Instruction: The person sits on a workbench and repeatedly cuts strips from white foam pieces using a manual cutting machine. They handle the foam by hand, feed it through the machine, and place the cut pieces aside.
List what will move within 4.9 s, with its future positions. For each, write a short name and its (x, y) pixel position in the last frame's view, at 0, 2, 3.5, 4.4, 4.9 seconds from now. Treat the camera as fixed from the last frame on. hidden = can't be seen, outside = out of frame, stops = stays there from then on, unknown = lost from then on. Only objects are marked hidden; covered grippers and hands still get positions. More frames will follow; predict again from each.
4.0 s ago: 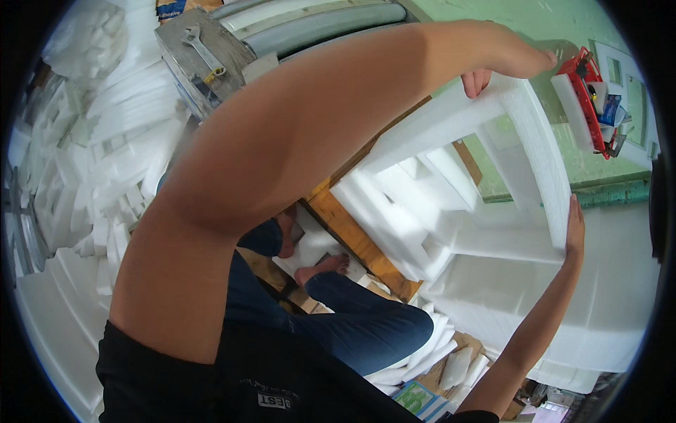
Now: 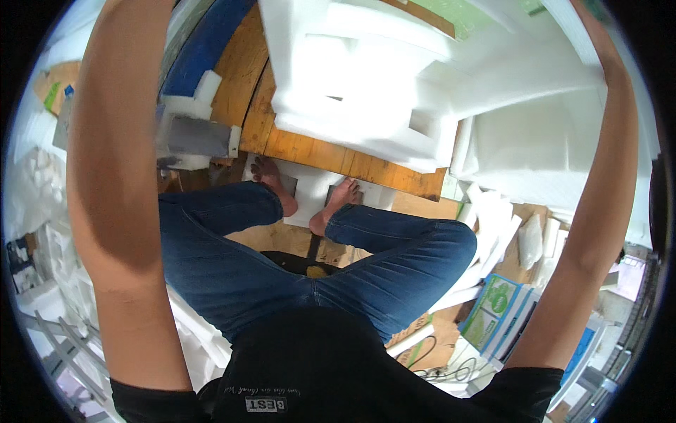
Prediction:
large white foam box frame: (407, 61) (385, 55) (390, 28) (415, 34) (407, 47)

